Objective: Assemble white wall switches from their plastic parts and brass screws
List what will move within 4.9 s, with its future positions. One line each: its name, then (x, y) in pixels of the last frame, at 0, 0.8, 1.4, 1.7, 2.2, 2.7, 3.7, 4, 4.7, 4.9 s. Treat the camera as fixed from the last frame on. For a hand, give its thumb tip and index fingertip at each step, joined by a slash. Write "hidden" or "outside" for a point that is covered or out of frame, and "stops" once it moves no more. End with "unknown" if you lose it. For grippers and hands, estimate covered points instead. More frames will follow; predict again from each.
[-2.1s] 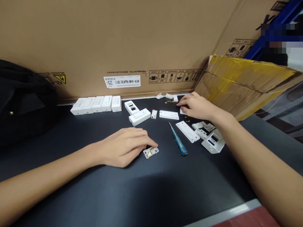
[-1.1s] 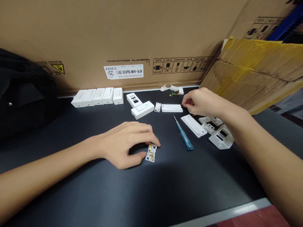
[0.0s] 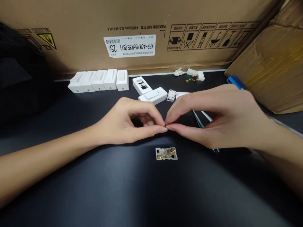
small brass contact piece: (166, 125) (165, 124) (167, 127) (167, 128) (167, 131) (167, 153) (166, 153) (166, 153) (166, 155) (167, 152)
left hand: (167, 132)/(163, 129) (164, 127)/(164, 131) (167, 134)/(165, 134) (166, 132)/(165, 135) (164, 144)/(164, 132) (159, 169)/(158, 154) (157, 163)/(163, 165) (157, 163)/(164, 166) (156, 161)/(161, 161) (156, 159)/(161, 160)
right hand: (174, 126)/(172, 131) (173, 126)/(171, 130) (176, 128)/(175, 136) (178, 127)/(178, 137) (181, 132)/(180, 139) (179, 151)/(178, 161) (178, 150)/(168, 161) (181, 152)/(173, 162) (180, 152)/(173, 162) (180, 150)/(179, 158)

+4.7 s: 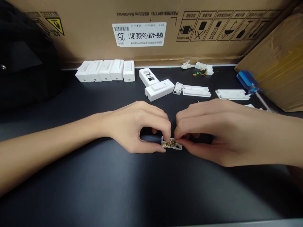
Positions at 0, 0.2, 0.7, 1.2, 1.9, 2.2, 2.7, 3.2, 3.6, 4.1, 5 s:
small white switch base with brass terminals: (172, 144) (172, 143) (179, 127) (178, 126) (174, 119) (169, 119) (170, 122) (172, 122) (173, 122) (178, 127) (176, 121)
small brass contact piece: (172, 143) (173, 140) (177, 126) (174, 133) stops
teal translucent screwdriver: (219, 138) (219, 138) (219, 138) (219, 138) (219, 138) (219, 138) (219, 138) (219, 138) (219, 138) (219, 138) (224, 74)
left hand: (162, 149)/(167, 148) (162, 147)/(167, 147) (171, 132)/(172, 134) (170, 130)/(174, 132) (168, 119)/(167, 120) (156, 114)/(170, 114) (162, 120)/(167, 117) (162, 123)/(166, 122) (164, 123)/(169, 121) (170, 129)/(168, 128) (168, 122)/(167, 122)
right hand: (187, 140)/(179, 149) (186, 138)/(185, 146) (187, 129)/(183, 133) (184, 130)/(186, 132) (185, 121)/(183, 125) (184, 134)/(176, 137) (185, 132)/(180, 140) (192, 132)/(184, 140) (193, 129)/(186, 135) unknown

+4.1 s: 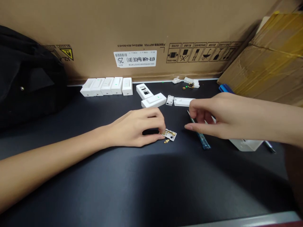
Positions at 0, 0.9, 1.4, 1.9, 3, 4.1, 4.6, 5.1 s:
small white switch base with brass terminals: (169, 134) (168, 129) (168, 129) (168, 129) (168, 130) (166, 130) (163, 124) (162, 123)
teal translucent screwdriver: (201, 136) (197, 94) (188, 109) (186, 109) (187, 111) (184, 120) (189, 121) (189, 121)
left hand: (163, 136)/(162, 135) (161, 130)/(161, 131) (162, 131)/(162, 130) (162, 131)/(163, 130) (161, 132)/(164, 131) (160, 134)/(163, 132) (160, 131)/(160, 129) (160, 132)/(160, 121)

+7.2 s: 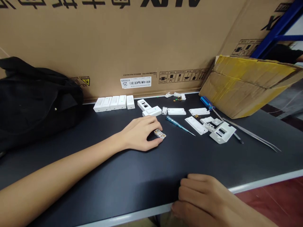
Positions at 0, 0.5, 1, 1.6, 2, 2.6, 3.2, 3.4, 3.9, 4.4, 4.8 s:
small brass contact piece: hidden (160, 122) (160, 122) (160, 123) (160, 123) (160, 124) (159, 127) (160, 126) (160, 127) (159, 135) (160, 135)
left hand: (161, 139)/(161, 132) (160, 141)/(156, 136) (160, 126)/(159, 125) (160, 125)/(158, 126) (160, 125)/(158, 125) (159, 125)/(158, 128) (159, 128)/(157, 131) (159, 128)/(158, 131) (159, 128)/(157, 131) (156, 142)/(157, 134) (156, 141)/(158, 139)

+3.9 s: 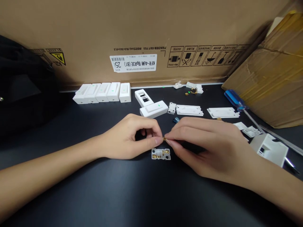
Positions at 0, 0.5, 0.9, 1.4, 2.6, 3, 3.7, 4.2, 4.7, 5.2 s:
small brass contact piece: (164, 138) (162, 152) (162, 152) (162, 155) (162, 152) (162, 152) (165, 152) (165, 151) (164, 149) (163, 149)
left hand: (162, 140)/(159, 145) (156, 164)/(158, 150) (156, 161)/(159, 159) (156, 160)/(159, 162) (157, 159)/(157, 159) (158, 159)/(157, 159) (161, 163)/(160, 154) (162, 154)/(163, 153) (161, 151)/(162, 156) (160, 149)/(161, 155)
right hand: (174, 139)/(168, 146) (174, 152)/(169, 161) (173, 154)/(167, 164) (173, 153)/(167, 162) (173, 154)/(170, 163) (173, 154)/(171, 163) (176, 152)/(174, 159) (175, 152)/(173, 159) (173, 149)/(168, 154) (172, 150)/(169, 155)

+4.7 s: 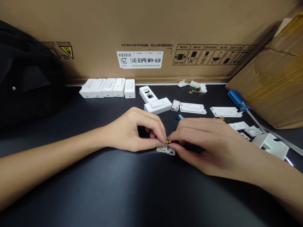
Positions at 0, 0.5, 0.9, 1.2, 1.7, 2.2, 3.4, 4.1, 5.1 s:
left hand: (165, 144)/(166, 148) (164, 142)/(165, 148) (158, 157)/(161, 148) (160, 155)/(162, 152) (160, 154)/(164, 154) (159, 153)/(162, 153) (160, 154)/(163, 155) (160, 153)/(164, 154) (162, 153)/(165, 155)
right hand: (177, 142)/(172, 147) (176, 143)/(172, 148) (176, 145)/(172, 153) (177, 145)/(171, 155) (176, 147)/(173, 156) (176, 146)/(172, 155) (183, 152)/(171, 156) (187, 153)/(175, 158) (187, 155)/(174, 160)

